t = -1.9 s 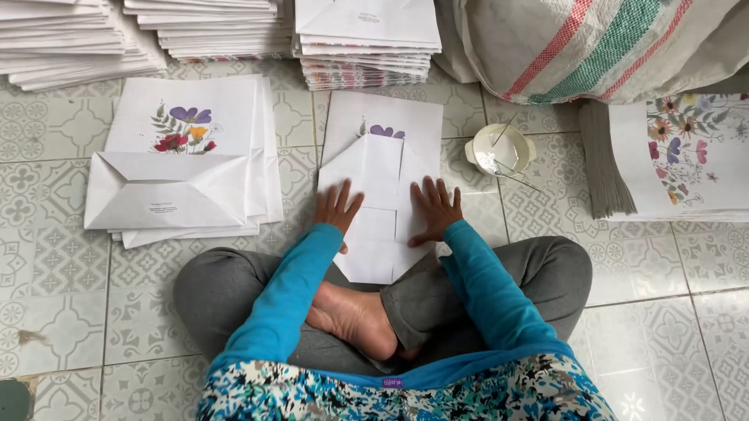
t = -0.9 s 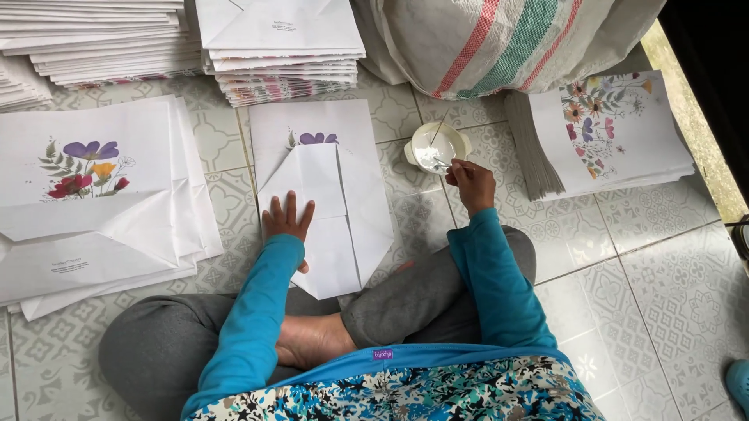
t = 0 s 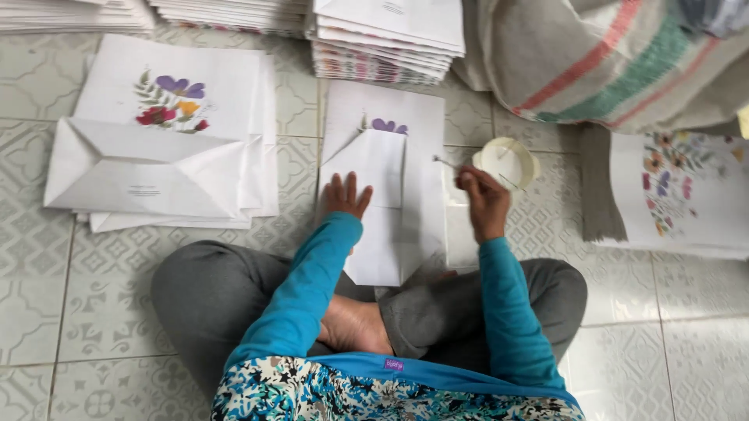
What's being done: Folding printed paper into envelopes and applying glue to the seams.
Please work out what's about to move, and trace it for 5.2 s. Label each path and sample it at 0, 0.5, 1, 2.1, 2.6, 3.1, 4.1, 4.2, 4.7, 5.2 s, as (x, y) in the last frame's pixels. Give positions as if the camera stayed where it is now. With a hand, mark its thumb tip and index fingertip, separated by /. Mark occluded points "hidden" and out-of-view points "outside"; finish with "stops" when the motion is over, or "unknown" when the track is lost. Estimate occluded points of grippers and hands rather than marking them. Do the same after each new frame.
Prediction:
thin glue brush: (454, 166) (358, 151) (359, 150) (346, 158) (409, 132) (422, 149) (431, 160) (440, 171) (426, 150) (427, 253)
left hand: (343, 237)/(372, 190) (340, 226)/(369, 190) (349, 222)/(370, 190) (348, 223)/(369, 190) (349, 224)/(370, 189) (344, 225)/(369, 190) (344, 227)/(370, 190) (342, 227)/(370, 190) (340, 241)/(370, 191) (350, 246)/(361, 190)
right hand: (465, 175)/(465, 167) (369, 159)/(364, 151) (373, 155)/(364, 149) (360, 164)/(352, 160) (428, 140)/(422, 132) (429, 152)/(426, 146) (440, 161)/(434, 157) (452, 173)/(446, 169) (434, 152)/(429, 145) (435, 246)/(435, 247)

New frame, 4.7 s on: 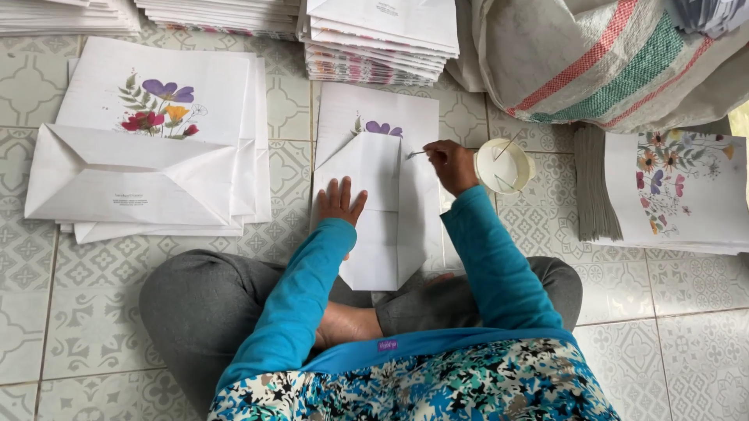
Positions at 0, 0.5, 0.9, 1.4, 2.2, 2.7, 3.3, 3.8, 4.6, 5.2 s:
thin glue brush: (423, 152) (425, 256) (438, 247) (440, 247) (381, 281) (363, 282) (385, 279) (405, 280) (360, 262) (364, 269)
left hand: (336, 245)/(366, 194) (346, 250)/(357, 193) (347, 251)/(357, 194) (346, 253)/(357, 195) (345, 253)/(356, 194) (344, 254)/(356, 195) (345, 253)/(357, 195) (341, 251)/(356, 194) (316, 222)/(351, 193) (319, 219)/(353, 194)
right hand: (431, 154)/(425, 147) (433, 249)/(433, 250) (438, 245)/(436, 245) (442, 246)/(438, 244) (391, 286)/(382, 283) (372, 287)/(363, 286) (405, 278)/(395, 280) (425, 278)/(417, 281) (379, 256)/(371, 256) (383, 261)/(377, 264)

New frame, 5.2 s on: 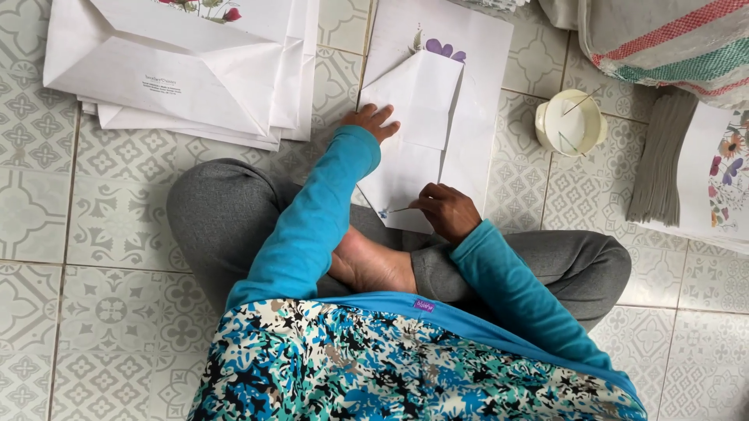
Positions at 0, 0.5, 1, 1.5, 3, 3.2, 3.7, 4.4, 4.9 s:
white floral paper bag: (431, 112) (431, 112) (431, 112) (431, 112) (421, 119) (420, 113) (421, 100) stops
thin glue brush: (400, 209) (386, 187) (381, 176) (480, 173) (583, 163) stops
left hand: (357, 148)/(397, 127) (356, 148)/(396, 128) (356, 151)/(399, 128) (362, 149)/(390, 130) (372, 148)/(398, 145) (374, 143)/(394, 144) (389, 166)/(407, 136) (418, 140)/(415, 105) (413, 124)/(389, 83)
right hand: (423, 204)/(416, 206) (408, 186)/(402, 188) (402, 178)/(394, 179) (502, 186)/(497, 176) (471, 239)/(457, 235) (454, 240)/(441, 206) (394, 167)/(404, 132) (423, 136)/(441, 106) (443, 127)/(472, 102)

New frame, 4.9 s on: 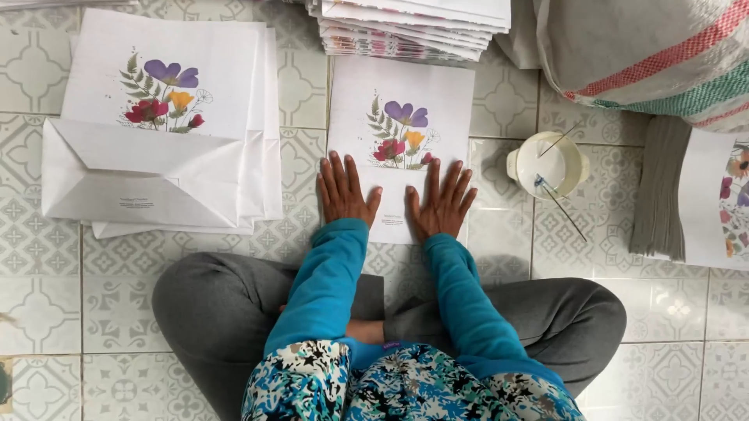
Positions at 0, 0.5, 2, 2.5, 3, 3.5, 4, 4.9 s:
white floral paper bag: (398, 150) (397, 149) outside outside stops
white floral paper bag: (152, 122) (152, 122) (152, 122) (178, 131) (278, 168) (393, 175) stops
thin glue brush: (561, 208) (561, 208) (561, 208) (561, 208) (561, 208) (561, 208) (561, 208) (556, 192)
left hand: (381, 187)/(349, 156) (356, 189)/(328, 156) outside (93, 172)/(105, 170) (251, 263)/(253, 266) (343, 251)/(356, 208) (356, 230)/(390, 185) (369, 250)/(388, 186)
right hand: (409, 189)/(437, 160) (431, 194)/(473, 157) (464, 5)/outside (256, 200)/(259, 186) (373, 225)/(384, 209) (439, 251)/(433, 200) (440, 231)/(458, 182) (568, 194)/(564, 189)

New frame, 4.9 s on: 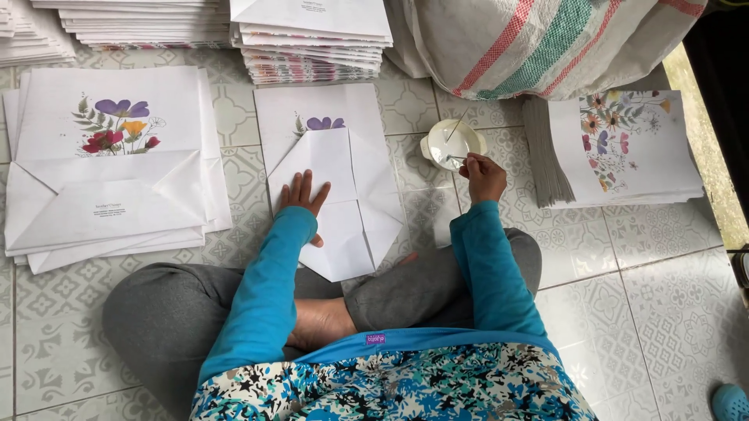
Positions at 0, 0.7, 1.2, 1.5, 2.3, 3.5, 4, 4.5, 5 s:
thin glue brush: (461, 159) (456, 170) (461, 165) (460, 170) (409, 166) (306, 142) (291, 159) (342, 120) (357, 133)
right hand: (470, 159)/(467, 156) (461, 175)/(458, 169) (468, 169)/(465, 163) (468, 176)/(465, 172) (422, 173)/(418, 166) (317, 145)/(310, 140) (303, 162)/(296, 157) (359, 121)/(353, 118) (363, 125)/(362, 127)

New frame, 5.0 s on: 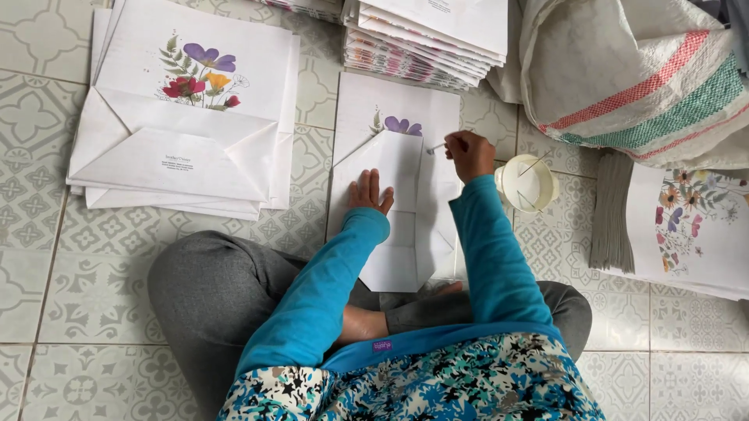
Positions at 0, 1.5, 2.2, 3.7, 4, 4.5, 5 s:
thin glue brush: (440, 146) (438, 146) (445, 262) (433, 276) (439, 265) (444, 261) (391, 269)
left hand: (365, 221)/(391, 190) (363, 224)/(393, 189) (367, 245)/(389, 188) stops
right hand: (449, 139)/(446, 141) (450, 136)/(445, 138) (456, 258)/(455, 255) (438, 274)/(432, 272) (447, 259)/(449, 264) (451, 253)/(451, 258) (400, 266)/(397, 264)

